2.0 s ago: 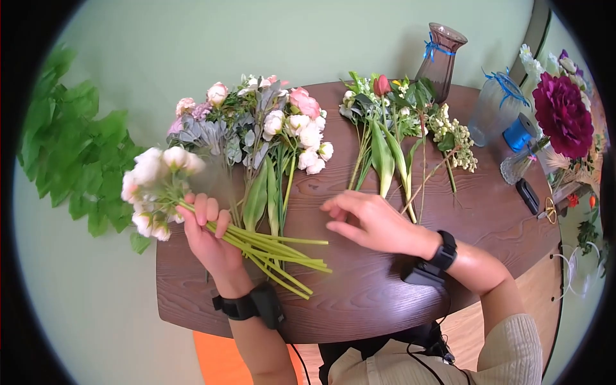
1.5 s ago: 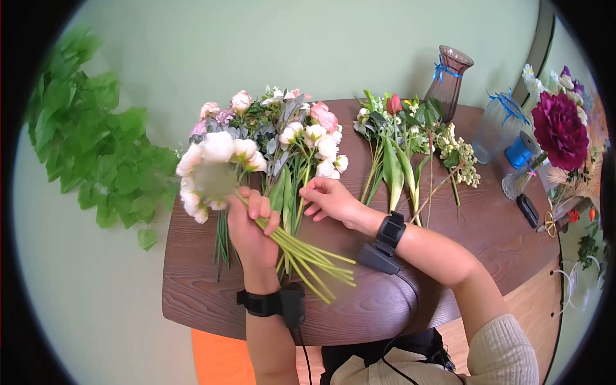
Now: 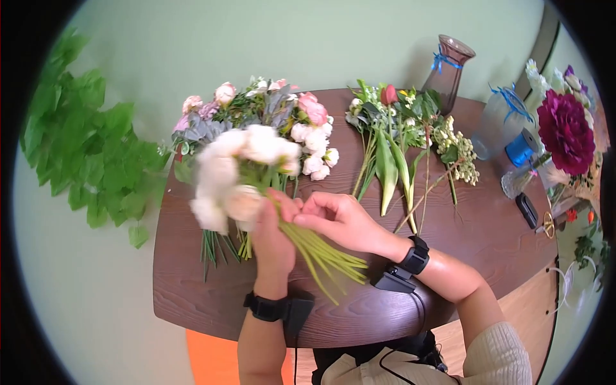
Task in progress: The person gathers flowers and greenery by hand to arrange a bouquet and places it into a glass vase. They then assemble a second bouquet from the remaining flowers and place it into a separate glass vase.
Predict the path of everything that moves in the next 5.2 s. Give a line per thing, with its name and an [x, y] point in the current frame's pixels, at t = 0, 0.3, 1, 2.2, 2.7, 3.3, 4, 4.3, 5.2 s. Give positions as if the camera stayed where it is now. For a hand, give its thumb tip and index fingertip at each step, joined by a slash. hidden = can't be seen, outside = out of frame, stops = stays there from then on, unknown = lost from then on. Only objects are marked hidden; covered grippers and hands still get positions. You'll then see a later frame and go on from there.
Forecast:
white peony bouquet: [262, 193] [205, 202] [218, 199] [218, 198] [219, 194] [223, 193] [226, 191] [238, 190] [244, 192]
single-bloom white flower stem: hidden hidden hidden hidden hidden [405, 103] [348, 204] [343, 207] [249, 193]
white peony stem: [312, 140] [312, 140] [313, 139] [312, 132] [337, 78] [413, 20] [345, 128] [358, 134] [358, 134]
white peony sprigs: [318, 166] [318, 166] [321, 161] [321, 156] [377, 99] [414, 36] [349, 142] [363, 143] [363, 143]
red tulip with long leaves: [279, 196] [279, 196] [279, 196] [279, 196] [319, 173] [327, 175] stops
left hand: [271, 194]/[286, 197] [197, 199]/[211, 196] [215, 195]/[227, 193] stops
right hand: [303, 222]/[308, 220] [312, 197]/[312, 186] [295, 192]/[298, 189] [281, 165]/[278, 169] [336, 111]/[346, 117] [439, 41]/[422, 44] [377, 134]/[385, 118] [354, 203]/[349, 199] [302, 223]/[296, 216]

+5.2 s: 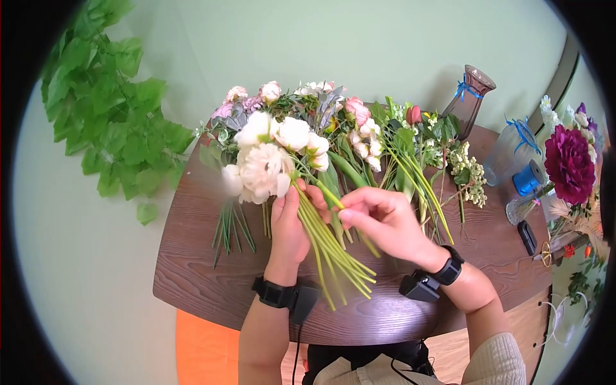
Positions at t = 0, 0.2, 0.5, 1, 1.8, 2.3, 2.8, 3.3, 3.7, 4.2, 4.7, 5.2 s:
white peony bouquet: [287, 181] [292, 182] [296, 185] [297, 184] [287, 188] [296, 188] [296, 187] [297, 183] [299, 182] [296, 187] [294, 190] [304, 189]
white peony stem: [387, 146] [387, 146] [387, 146] [387, 146] [387, 146] [387, 146] [387, 146] [387, 146] [387, 146] [390, 144] [312, 171] [320, 177]
green leaf sprig: [401, 140] [401, 140] [401, 140] [401, 140] [401, 140] [401, 140] [409, 142] [436, 105] [431, 134] [420, 125] stops
left hand: [292, 187]/[305, 190] [289, 184]/[308, 185] [299, 187]/[319, 189] [297, 187]/[317, 190] [281, 185]/[306, 177] [287, 186]/[313, 192] [290, 184]/[310, 195] [289, 184]/[311, 193] [291, 185]/[312, 194] [290, 185]/[311, 192] [290, 185]/[312, 190] [305, 188]/[327, 194]
right hand: [343, 215]/[337, 208] [330, 217]/[329, 216] [326, 212]/[328, 213] [323, 217]/[334, 219] [326, 230]/[326, 247] [344, 231]/[338, 252] [423, 175]/[430, 172] [448, 151]/[448, 153] [436, 171]/[441, 170] [417, 183]/[423, 182] [369, 232]/[376, 223] [360, 236]/[371, 238]

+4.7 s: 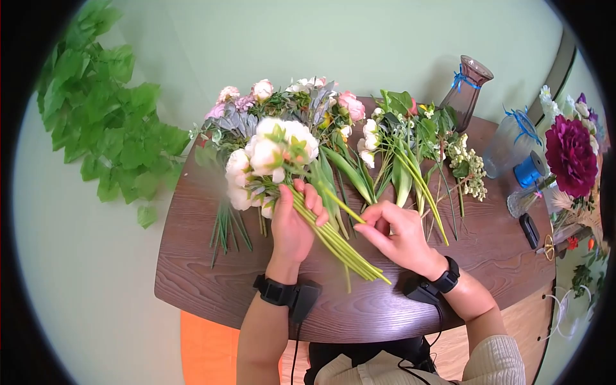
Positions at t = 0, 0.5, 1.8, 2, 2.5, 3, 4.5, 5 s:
white peony bouquet: [284, 188] [294, 187] [293, 187] [291, 188] [287, 191] [286, 191] [304, 189] [308, 190]
white peony sprigs: [393, 149] [393, 149] [396, 151] [395, 146] [364, 127] [334, 157] [324, 176] hidden
left hand: [279, 183]/[302, 188] [295, 185]/[317, 191] [290, 185]/[307, 193] [290, 185]/[308, 193] [288, 185]/[307, 192] [289, 185]/[307, 192] [301, 189]/[318, 194] [306, 191]/[323, 191]
right hand: [362, 229]/[368, 220] [353, 233]/[365, 235] [423, 182]/[431, 180] [421, 177]/[429, 176] [406, 176]/[388, 175] [378, 226]/[374, 210] [344, 252]/[344, 221] [342, 254]/[349, 240]

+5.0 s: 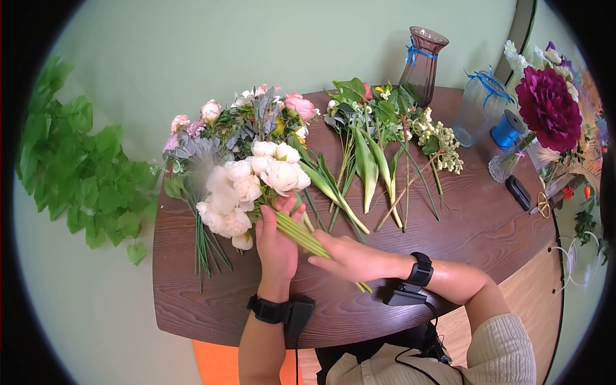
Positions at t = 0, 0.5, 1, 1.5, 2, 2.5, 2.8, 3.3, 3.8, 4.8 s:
white peony bouquet: [265, 204] [269, 203] [268, 201] [264, 205] [262, 205] [252, 205] [252, 205] [253, 208] [248, 211] [244, 217]
left hand: [261, 206]/[280, 201] [264, 203]/[282, 205] [265, 203]/[284, 205] [263, 205]/[283, 208] [260, 207]/[280, 210] [248, 205]/[269, 206] [247, 210]/[267, 206] [251, 209]/[269, 214] [259, 208]/[266, 202] [250, 212]/[266, 214]
right hand: [313, 260]/[318, 244] [312, 262]/[313, 248] [314, 264]/[312, 249] [311, 265]/[307, 248] [308, 268]/[307, 257] [312, 271]/[313, 260] [308, 270]/[315, 256] [309, 275]/[315, 262] [314, 273]/[319, 260] [310, 278]/[312, 268]

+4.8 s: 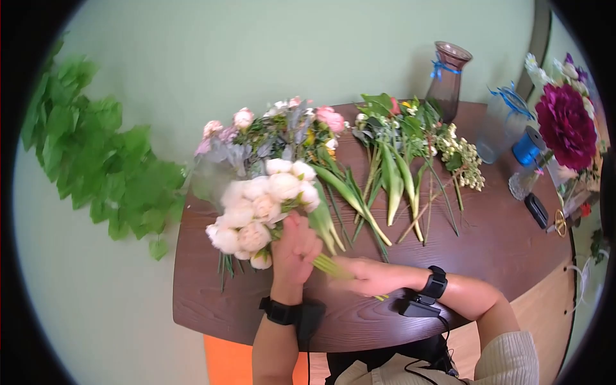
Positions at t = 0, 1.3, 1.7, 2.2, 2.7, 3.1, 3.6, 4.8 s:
white peony bouquet: [274, 223] [206, 239] [209, 237] [207, 236] [209, 239] [228, 224] [230, 220] [213, 237]
pink and cream mixed flower bunch: [298, 132] [296, 141] [293, 113] [289, 178] [270, 195] [271, 242] [262, 238] [389, 116]
left hand: [281, 219]/[296, 221] [196, 223]/[203, 224] [207, 219]/[216, 219] [218, 226]/[225, 206] [223, 233]/[236, 224] [249, 255]/[265, 247] [251, 278]/[266, 278] [208, 222]/[223, 231]
right hand: [333, 284]/[335, 275] [283, 204]/[285, 205] [302, 183]/[297, 185] [320, 238]/[317, 226] [310, 255]/[314, 240] [317, 260]/[306, 247] [314, 256]/[308, 246] [402, 161]/[413, 158]

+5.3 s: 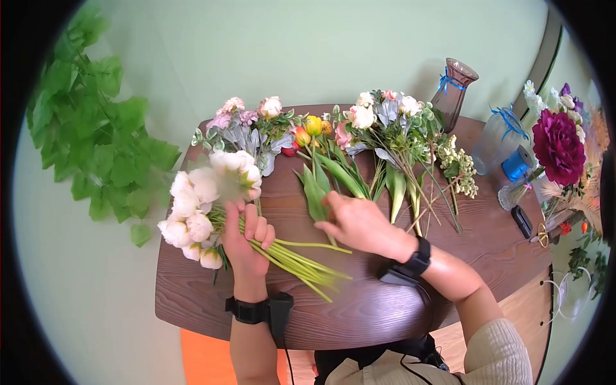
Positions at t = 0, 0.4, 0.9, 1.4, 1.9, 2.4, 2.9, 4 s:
yellow tulip: [316, 178] [312, 175] [261, 201] [248, 215] [242, 222] [245, 220] [245, 218] hidden
red tulip with long leaves: [341, 175] [341, 175] [341, 175] [341, 175] [341, 175] [340, 174] [359, 171] [358, 168]
left hand: [224, 203]/[241, 209] [228, 201]/[243, 206] [229, 202]/[247, 198] [221, 206]/[244, 197] [220, 206]/[241, 208] stops
right hand: [323, 225]/[337, 207] [325, 211]/[329, 185] [336, 260]/[323, 231] [329, 269]/[304, 250] [324, 270]/[308, 248] [361, 202]/[370, 188] [369, 191]/[370, 174] [385, 195]/[386, 179]

